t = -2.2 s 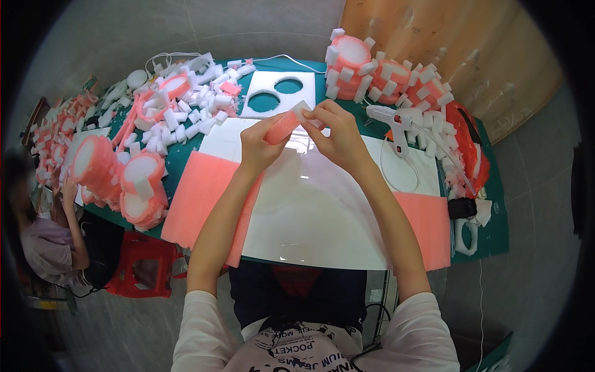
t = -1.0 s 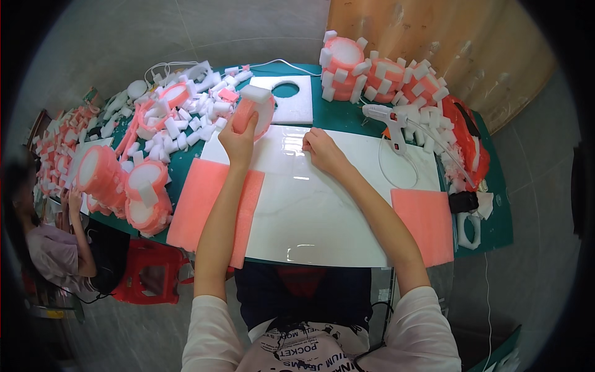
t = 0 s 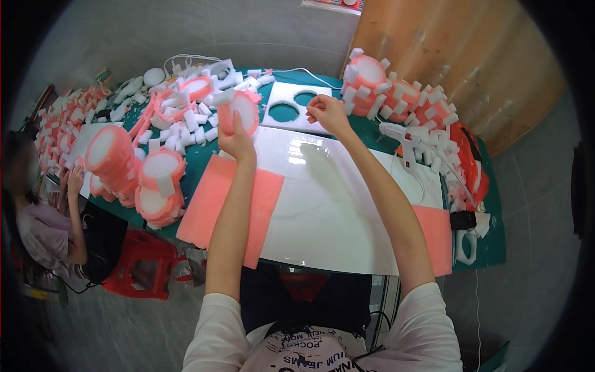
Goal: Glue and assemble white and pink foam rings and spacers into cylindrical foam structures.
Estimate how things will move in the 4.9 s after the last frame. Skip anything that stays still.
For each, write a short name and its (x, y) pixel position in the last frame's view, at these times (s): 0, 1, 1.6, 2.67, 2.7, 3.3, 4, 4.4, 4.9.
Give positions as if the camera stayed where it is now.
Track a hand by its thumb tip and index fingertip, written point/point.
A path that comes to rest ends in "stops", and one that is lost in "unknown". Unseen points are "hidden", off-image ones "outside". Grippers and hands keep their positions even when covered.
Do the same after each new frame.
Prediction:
pink and white foam ring: (239, 114) (299, 129) (317, 148) (331, 146) (329, 147) (310, 151) (316, 152) stops
left hand: (235, 112)/(227, 114) (307, 131)/(298, 116) (320, 152)/(318, 139) (335, 155)/(332, 123) (334, 155)/(333, 122) (302, 138)/(313, 133) (281, 122)/(291, 142) outside unknown
right hand: (308, 108)/(308, 108) (326, 137)/(325, 115) (334, 150)/(332, 125) (355, 151)/(348, 128) (356, 150)/(348, 129) (334, 153)/(327, 127) (326, 155)/(324, 128) (326, 153)/(324, 125) (325, 155)/(322, 134)

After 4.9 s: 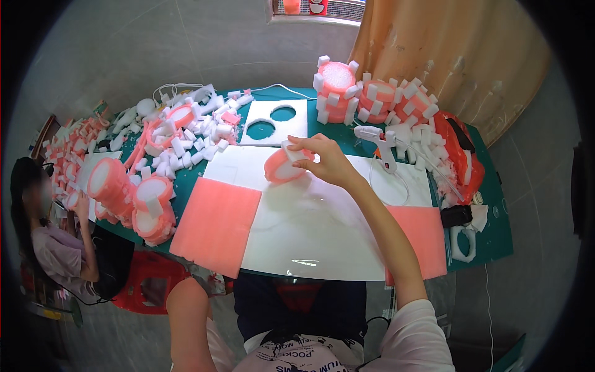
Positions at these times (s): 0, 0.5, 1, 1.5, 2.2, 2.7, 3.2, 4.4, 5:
right hand: (294, 166)/(289, 147) (287, 167)/(282, 148) (295, 166)/(289, 148) (292, 166)/(288, 149) (296, 166)/(291, 138) (298, 163)/(292, 135) (305, 163)/(294, 145) (305, 159)/(298, 145) (304, 156)/(295, 149)

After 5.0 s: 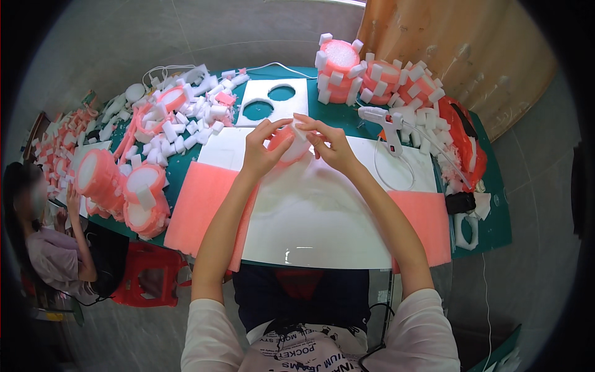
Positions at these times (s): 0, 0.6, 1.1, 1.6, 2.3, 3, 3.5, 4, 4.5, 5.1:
pink and white foam ring: (289, 145) (287, 148) (286, 149) (286, 151) (290, 143) (294, 140) (293, 132) (269, 131) (275, 135) (279, 133)
left hand: (290, 140)/(289, 121) (290, 142)/(288, 123) (266, 126)/(280, 119) (231, 119)/(242, 115) (295, 155)/(292, 130) (294, 159)/(289, 131) (279, 144)/(272, 124) (265, 130)/(252, 114) (276, 136)/(268, 119) (278, 137)/(272, 116)
right hand: (307, 137)/(298, 130) (306, 139)/(296, 127) (304, 139)/(294, 127) (301, 143)/(291, 132) (309, 134)/(302, 123) (316, 128)/(310, 118) (335, 122)/(333, 116) (391, 135)/(398, 137) (387, 148)/(398, 140) (378, 137)/(383, 131)

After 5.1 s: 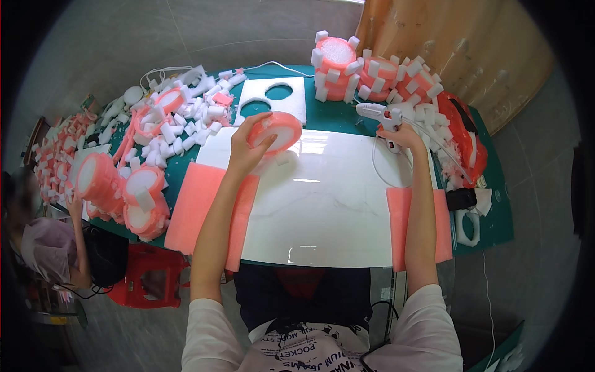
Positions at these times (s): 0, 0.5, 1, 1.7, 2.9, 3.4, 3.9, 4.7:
white hot glue gun: (386, 118) (388, 89) (333, 119) (331, 119) (349, 121) (379, 119) stops
right hand: (377, 134)/(382, 128) (378, 104)/(370, 102) (328, 137)/(329, 132) (326, 138)/(329, 132) (349, 140)/(346, 132) (371, 128)/(375, 121) (378, 143)/(381, 130) (260, 286)/(246, 273)

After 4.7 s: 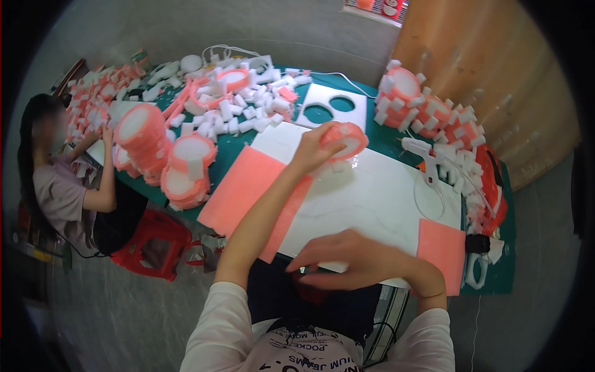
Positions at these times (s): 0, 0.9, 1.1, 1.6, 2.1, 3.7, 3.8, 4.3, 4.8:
white foam spacer block: hidden hidden hidden hidden (222, 118) (354, 135) stops
right hand: (313, 280)/(300, 265) (242, 145)/(233, 136) (242, 144)/(232, 135) (229, 127)/(232, 118) (226, 113)/(235, 115) (350, 147)/(351, 132) stops

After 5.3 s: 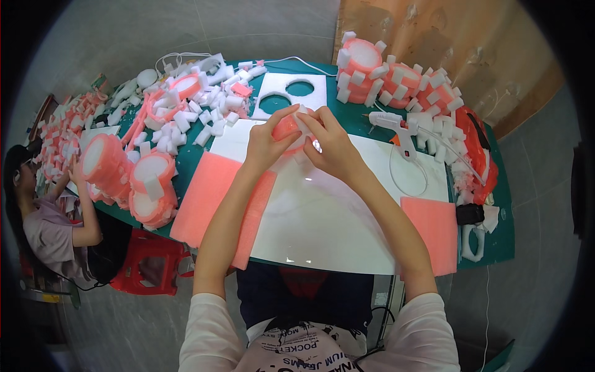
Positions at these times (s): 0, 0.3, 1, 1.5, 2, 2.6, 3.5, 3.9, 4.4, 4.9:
right hand: (308, 138)/(298, 115) (316, 137)/(297, 118) (308, 136)/(303, 117) (318, 136)/(301, 116) (324, 137)/(303, 115) (317, 134)/(301, 114) (310, 135)/(301, 116) (313, 130)/(304, 115) (310, 135)/(302, 114) (306, 140)/(302, 115)

